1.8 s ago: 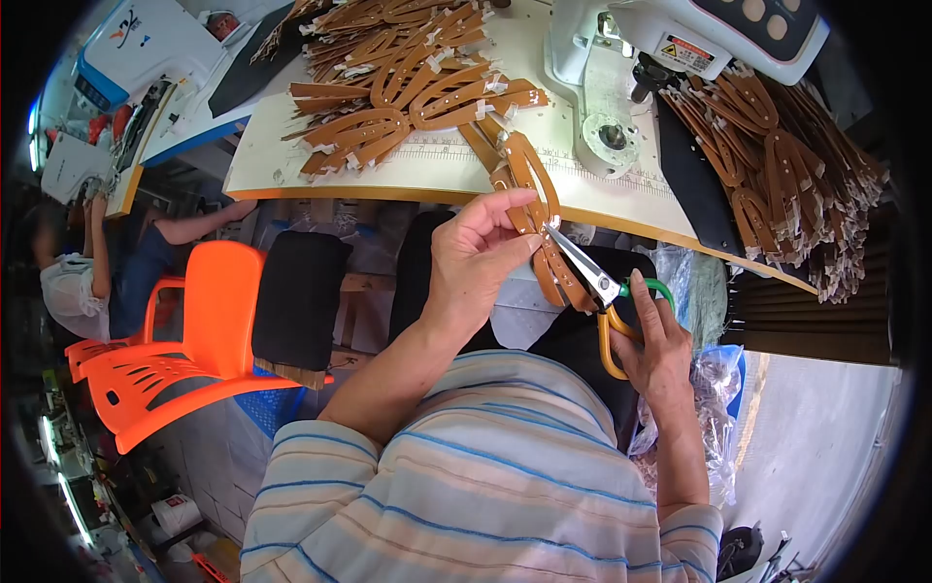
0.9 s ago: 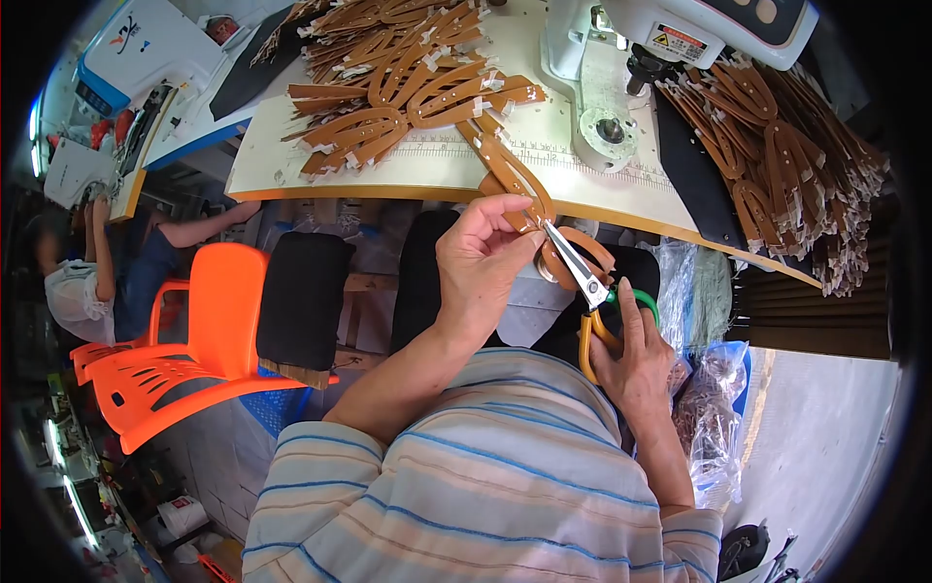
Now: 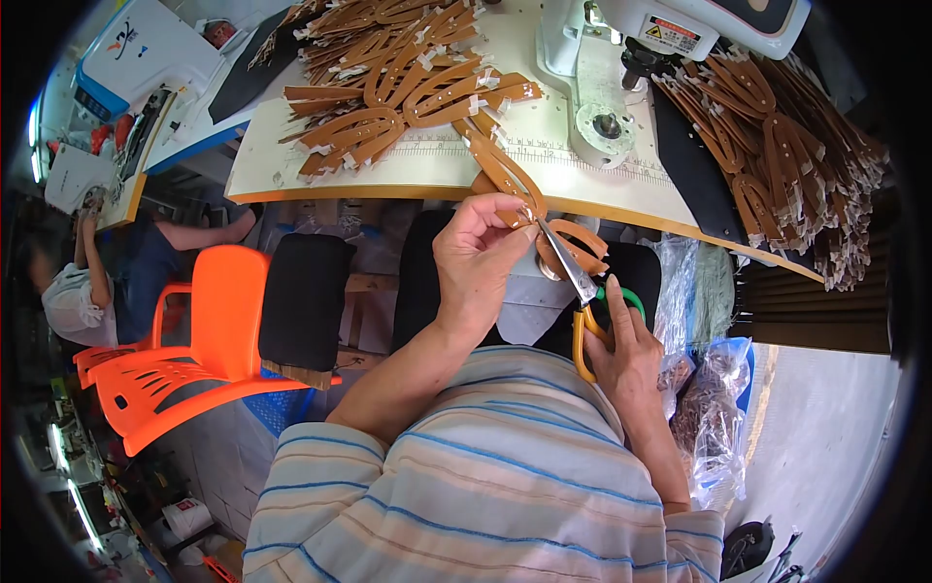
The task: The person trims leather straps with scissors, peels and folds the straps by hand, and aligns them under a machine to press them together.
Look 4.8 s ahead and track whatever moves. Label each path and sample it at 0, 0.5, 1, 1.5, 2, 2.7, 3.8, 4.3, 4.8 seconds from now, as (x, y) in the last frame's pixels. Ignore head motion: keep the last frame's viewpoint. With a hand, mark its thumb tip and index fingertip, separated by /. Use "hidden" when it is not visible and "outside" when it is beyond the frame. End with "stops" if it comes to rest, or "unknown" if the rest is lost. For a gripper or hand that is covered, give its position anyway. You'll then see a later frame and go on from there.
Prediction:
scissors with green and yellow handles: (587, 291) (601, 293) (609, 298) (623, 298) (626, 300) (601, 303) stops
brown leather strap piece: (536, 220) (535, 224) (540, 237) (533, 254) (535, 267) (531, 258) (531, 249) (540, 239) (541, 238)
left hand: (534, 230)/(520, 202) (530, 234)/(522, 197) (534, 245)/(534, 204) (525, 254)/(532, 211) (528, 272)/(539, 227) (528, 262)/(525, 223) (525, 246)/(516, 206) (522, 241)/(514, 209) (525, 240)/(516, 217)
right hand: (590, 334)/(612, 279) (610, 333)/(634, 274) (619, 342)/(639, 277) (642, 336)/(656, 276) (651, 334)/(656, 270) (615, 348)/(627, 283) (597, 345)/(625, 285) (602, 350)/(631, 291) (603, 345)/(629, 293)

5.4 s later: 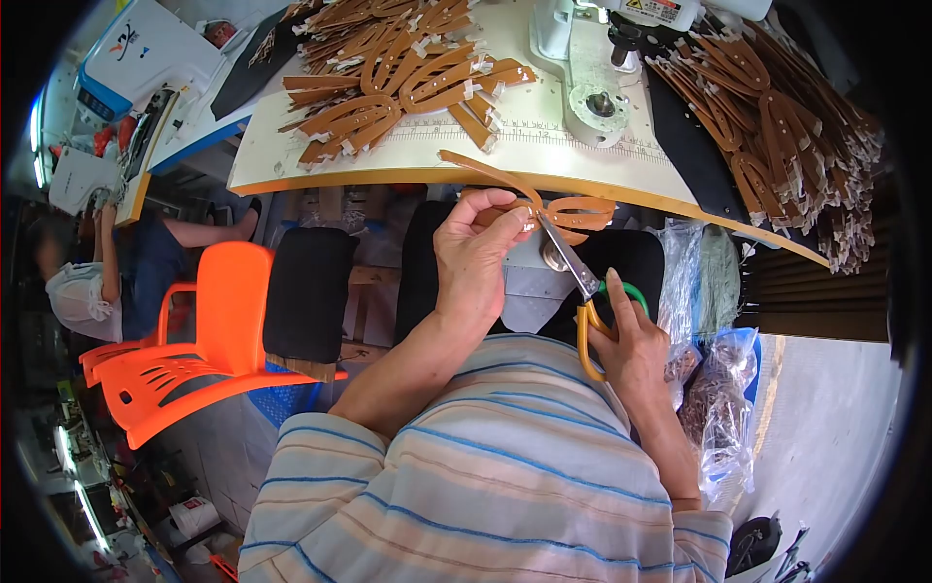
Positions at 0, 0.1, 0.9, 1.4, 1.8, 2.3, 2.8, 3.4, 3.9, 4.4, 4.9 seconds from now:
scissors with green and yellow handles: (588, 286) (585, 287) (587, 284) (589, 284) (581, 282) (567, 291) (576, 299) (584, 290) (578, 285) (570, 300) (573, 300)
right hand: (591, 326)/(611, 269) (584, 327)/(606, 273) (586, 325)/(615, 270) (596, 324)/(619, 271) (582, 324)/(605, 271) (564, 325)/(568, 298) (568, 334)/(587, 289) (583, 330)/(610, 274) (579, 327)/(599, 275) (562, 336)/(567, 306) (568, 332)/(591, 290)

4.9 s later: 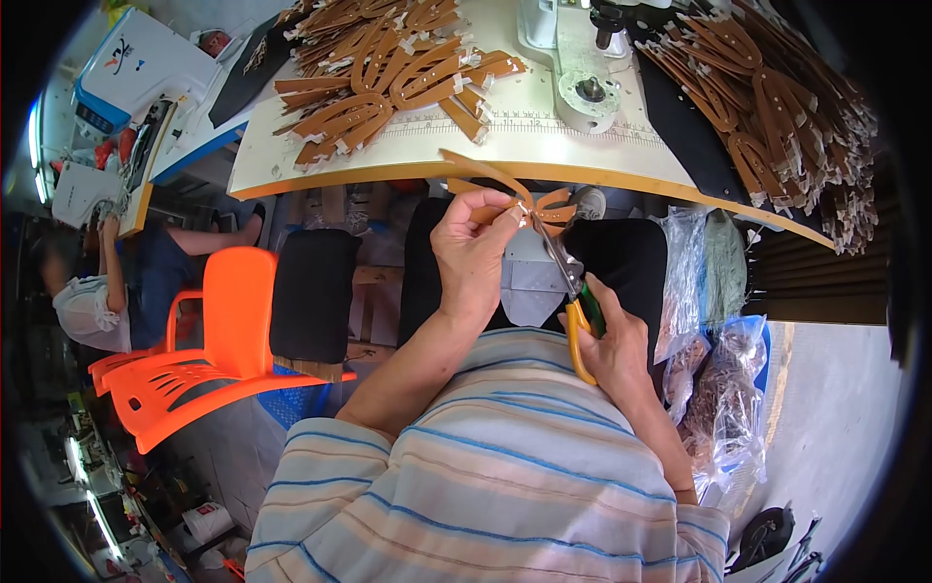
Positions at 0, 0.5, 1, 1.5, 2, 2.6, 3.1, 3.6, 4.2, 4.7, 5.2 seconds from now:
scissors with green and yellow handles: (574, 289) (569, 287) (646, 258) (600, 272) (613, 277) (615, 317) (615, 309) (614, 311) (609, 318) (612, 317) (598, 327)
brown leather strap piece: (530, 211) (544, 227) (553, 231) (577, 262) (585, 312) (545, 254) (551, 260) stops
left hand: (517, 215)/(507, 198) (515, 213)/(507, 200) (525, 228)/(518, 207) (540, 277)/(540, 239) (550, 296)/(568, 282) (539, 267)/(547, 240) (541, 267)/(551, 244) (546, 282)/(552, 251) stops
right hand: (570, 322)/(591, 279) (559, 326)/(569, 286) (623, 283)/(662, 239) (583, 308)/(607, 249) (598, 327)/(607, 266) (625, 342)/(639, 289) (633, 336)/(637, 286) (634, 337)/(627, 286) (615, 348)/(623, 293) (618, 343)/(623, 291) (593, 350)/(604, 302)

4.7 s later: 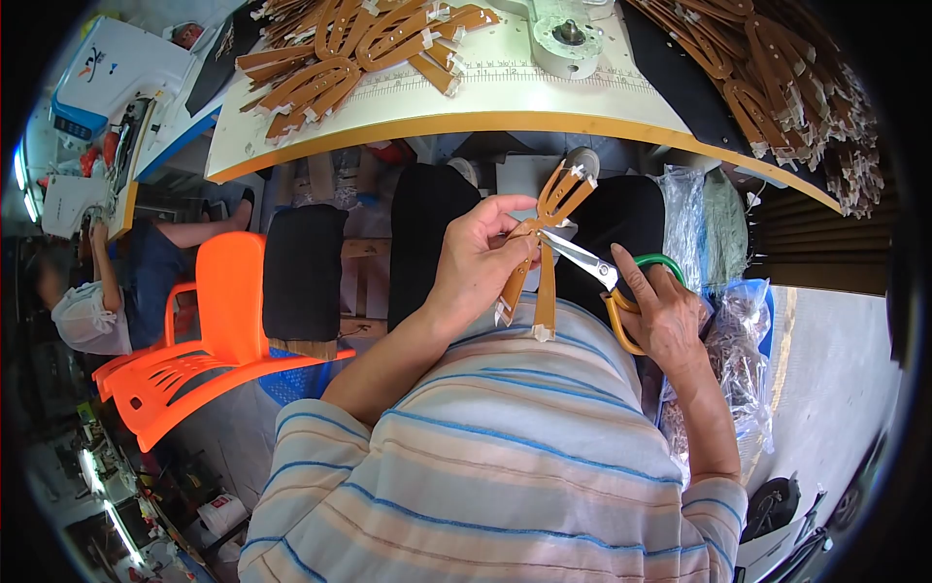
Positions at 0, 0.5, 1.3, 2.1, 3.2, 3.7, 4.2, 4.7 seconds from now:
scissors with green and yellow handles: (609, 275) (594, 287) (611, 279) (604, 280) (609, 275) (612, 274) (600, 289) (587, 299)
left hand: (534, 240)/(537, 206) (530, 239)/(536, 207) (535, 238)/(542, 218) (527, 236)/(538, 215) (532, 237)/(541, 214) stops
right hand: (616, 304)/(619, 246) (590, 312)/(599, 259) (614, 313)/(623, 252) (604, 309)/(611, 253) (612, 306)/(621, 246) (623, 300)/(622, 243) (599, 317)/(608, 262) (578, 327)/(590, 278)

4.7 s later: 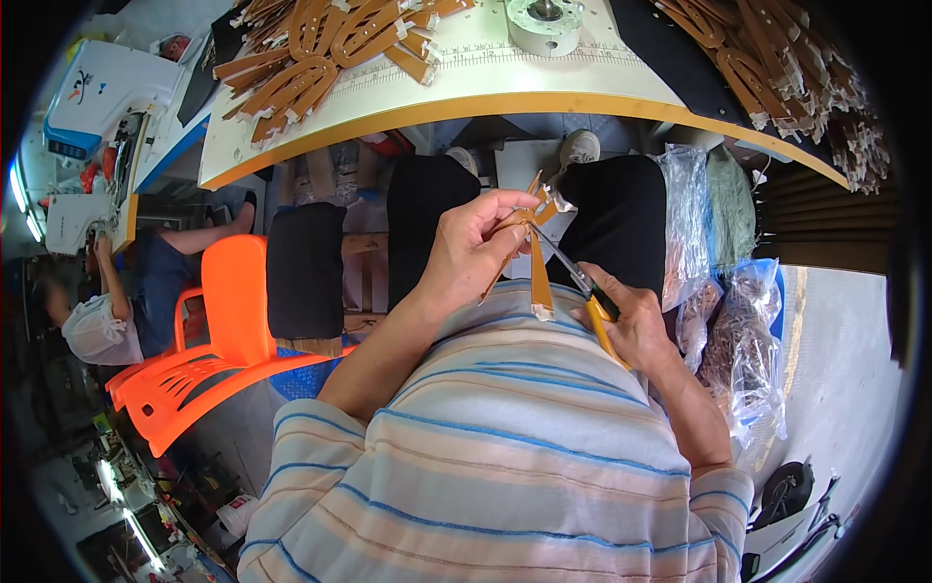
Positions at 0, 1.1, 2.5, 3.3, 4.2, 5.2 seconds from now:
scissors with green and yellow handles: (585, 286) (590, 275) (598, 269) (587, 273) (599, 264) (595, 264)
left hand: (521, 230)/(533, 206) (530, 233)/(534, 230) (532, 232)/(536, 242) (527, 234)/(533, 245) (524, 225)/(533, 231) (524, 228)/(532, 231)
right hand: (577, 314)/(587, 263) (595, 301)/(602, 250) (601, 298)/(608, 242) (586, 298)/(594, 245) (591, 294)/(608, 236) (593, 295)/(606, 235)

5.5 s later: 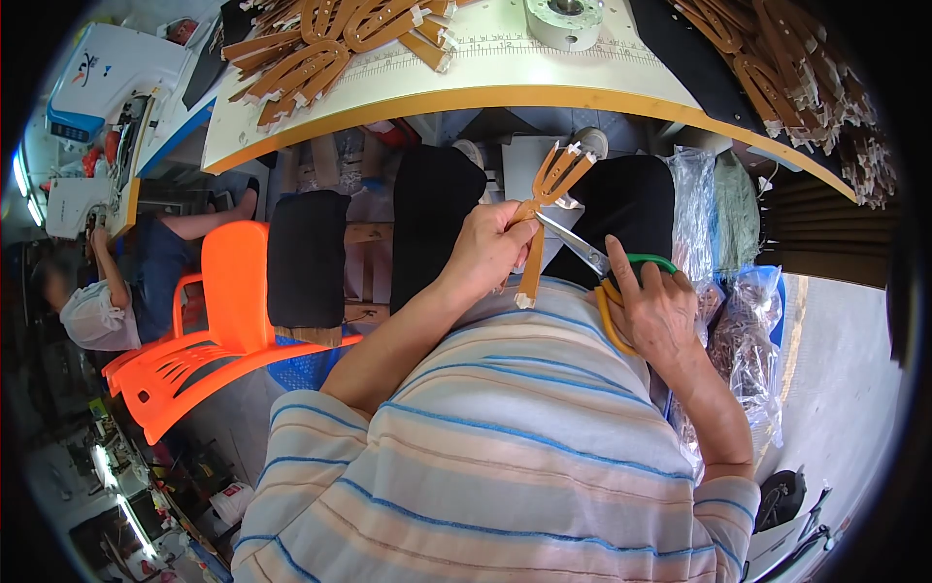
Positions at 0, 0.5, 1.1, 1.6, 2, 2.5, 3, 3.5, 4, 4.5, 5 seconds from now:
scissors with green and yellow handles: (600, 264) (573, 261) (586, 260) (599, 252) (598, 254) (611, 257) (640, 214) (646, 212) (630, 261) stops
brown leather strap piece: (533, 208) (517, 190) (527, 189) (529, 191) (528, 193) (529, 196) (593, 210) (592, 220) (564, 207) (561, 212) (561, 224)
left hand: (535, 226)/(541, 233) (519, 205)/(528, 207) (526, 210)/(538, 208) (528, 205)/(537, 214) (525, 210)/(544, 203) (526, 213)/(540, 205) (561, 245)/(576, 204) (568, 229)/(570, 190) (558, 221)/(562, 216) (555, 226)/(559, 220) (557, 232)/(559, 228)
right hand: (598, 295)/(614, 236) (560, 285)/(583, 247) (583, 285)/(572, 269) (585, 282)/(608, 224) (586, 282)/(608, 224) (597, 280)/(619, 225) (593, 233)/(600, 207) (597, 232)/(611, 203) (624, 272)/(639, 229) (632, 275)/(641, 230) (632, 280)/(638, 232)

